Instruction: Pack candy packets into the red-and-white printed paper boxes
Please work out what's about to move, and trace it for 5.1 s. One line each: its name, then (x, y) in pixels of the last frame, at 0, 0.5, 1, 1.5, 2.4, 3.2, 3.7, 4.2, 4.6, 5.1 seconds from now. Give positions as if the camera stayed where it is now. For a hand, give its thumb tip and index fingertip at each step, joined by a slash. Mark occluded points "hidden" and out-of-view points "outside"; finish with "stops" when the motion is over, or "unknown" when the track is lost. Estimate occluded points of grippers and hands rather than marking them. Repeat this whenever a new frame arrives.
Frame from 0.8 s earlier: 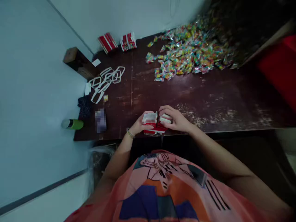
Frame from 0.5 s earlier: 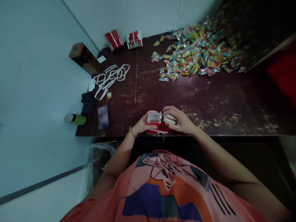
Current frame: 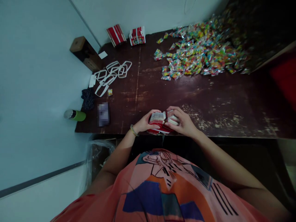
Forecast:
smaller stack of flat red-and-white boxes: (157, 121) (155, 127) (161, 134) (163, 136) (167, 143) stops
larger stack of flat red-and-white boxes: (170, 123) (168, 127) (174, 130) (180, 133) (189, 145) (187, 145) (186, 145) (185, 146) (182, 148) (186, 152)
white paper band: (160, 131) (160, 132) (167, 138) (169, 144) (171, 157) (172, 158) (172, 158) (170, 158) (169, 157) (167, 159)
left hand: (160, 129)/(161, 112) (162, 126)/(159, 116) (166, 132)/(161, 123) (169, 139)/(164, 125) (172, 150)/(174, 136) (171, 151)/(173, 137) (170, 152)/(172, 138) (172, 150)/(173, 138) (173, 145)/(172, 135) (173, 149)/(172, 138)
right hand: (167, 124)/(168, 118) (168, 119)/(166, 114) (178, 120)/(179, 110) (176, 132)/(181, 115) (186, 144)/(177, 139) (188, 145)/(181, 141) (183, 147)/(180, 141) (186, 159)/(177, 142) (181, 151)/(175, 141) (184, 160)/(178, 150)

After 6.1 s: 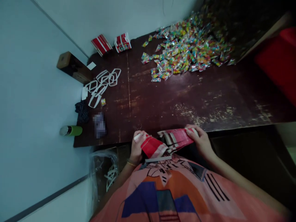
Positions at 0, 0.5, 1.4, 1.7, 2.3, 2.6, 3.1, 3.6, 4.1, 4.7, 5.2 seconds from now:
smaller stack of flat red-and-white boxes: (151, 145) (146, 110) (147, 107) (148, 108) (149, 112) (140, 109) (134, 111) (136, 110) (143, 111) stops
larger stack of flat red-and-white boxes: (177, 138) (170, 106) (172, 114) (175, 115) (177, 114) (177, 114) (177, 114) (177, 114) (177, 114) (179, 119) (178, 123)
left hand: (145, 137)/(141, 135) (144, 102)/(140, 99) (147, 98)/(145, 97) (146, 98)/(145, 96) (149, 102)/(146, 99) (135, 100)/(136, 100) (133, 113)/(136, 109) (133, 111)/(130, 104) (141, 114)/(139, 109) (174, 129)/(176, 129) (176, 125)/(172, 120)
right hand: (188, 134)/(187, 132) (179, 99)/(179, 99) (168, 119)/(164, 105) (171, 122)/(170, 103) (157, 106)/(155, 100) (140, 119)/(142, 104) (143, 109)/(137, 98) (140, 106)/(139, 102) (155, 101)/(151, 99) (177, 110)/(181, 108) (179, 117)/(181, 113)

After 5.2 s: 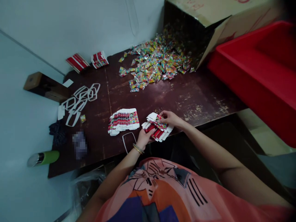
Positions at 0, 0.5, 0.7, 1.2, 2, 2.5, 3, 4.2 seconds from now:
larger stack of flat red-and-white boxes: (157, 127) (164, 120) (164, 120) (157, 124) (162, 115) (162, 114) (161, 114) (163, 111)
white paper band: (129, 143) (129, 143) (129, 143) (129, 143) (129, 143) (129, 143) (129, 143) (124, 148)
left hand: (156, 129)/(153, 126) (156, 129)/(152, 124) (156, 129)/(152, 124) (154, 125)/(151, 120) (150, 117)/(142, 106) (164, 124)/(165, 116) (161, 126)/(156, 114) (131, 155)/(133, 148)
right hand: (158, 121)/(160, 117) (173, 109)/(174, 108) (172, 110)/(173, 109) (161, 118)/(163, 113) (181, 109)/(178, 103) (172, 113)/(178, 102) (175, 111)/(179, 103) (151, 134)/(146, 130)

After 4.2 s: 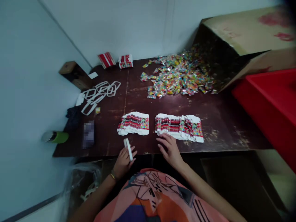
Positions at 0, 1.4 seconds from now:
left hand: (134, 159)/(137, 153) (164, 146)/(168, 142)
right hand: (160, 145)/(156, 140) (192, 126)/(196, 122)

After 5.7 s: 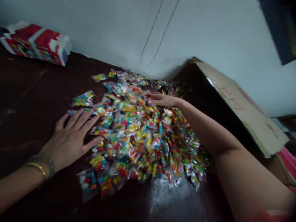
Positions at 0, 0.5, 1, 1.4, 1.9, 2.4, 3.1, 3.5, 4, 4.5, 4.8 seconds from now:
pile of colorful candy packets: (139, 136) (139, 135) (140, 135) (148, 144) (170, 165) stops

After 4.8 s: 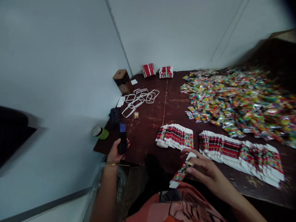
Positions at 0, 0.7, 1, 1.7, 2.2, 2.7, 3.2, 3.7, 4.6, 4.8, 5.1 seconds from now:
single red-and-white printed box: (182, 171) (213, 188) (213, 191) (210, 193) (205, 192) (205, 184) (205, 178) (216, 178) (215, 184) (215, 188) (214, 197)
smartphone: (122, 139) (163, 156) (169, 163) (168, 168) (134, 138) (123, 131) (129, 137) stops
left hand: (123, 138)/(127, 137) (153, 155)/(169, 150) (157, 162)/(172, 155) (153, 167)/(173, 158) (133, 136)/(135, 137) (128, 134)/(117, 132) (164, 148)/(158, 139) (237, 188)/(222, 189) (230, 191)/(219, 190) (231, 197)/(219, 195) (214, 185)/(219, 199)
right hand: (187, 169)/(187, 175) (220, 187)/(217, 189) (220, 189)/(215, 191) (217, 193)/(213, 194) (215, 191)/(208, 191) (212, 181)/(205, 185) (212, 177)/(204, 176) (238, 139)/(236, 140) (227, 179)/(219, 179) (227, 186)/(216, 183) (220, 191)/(214, 189)

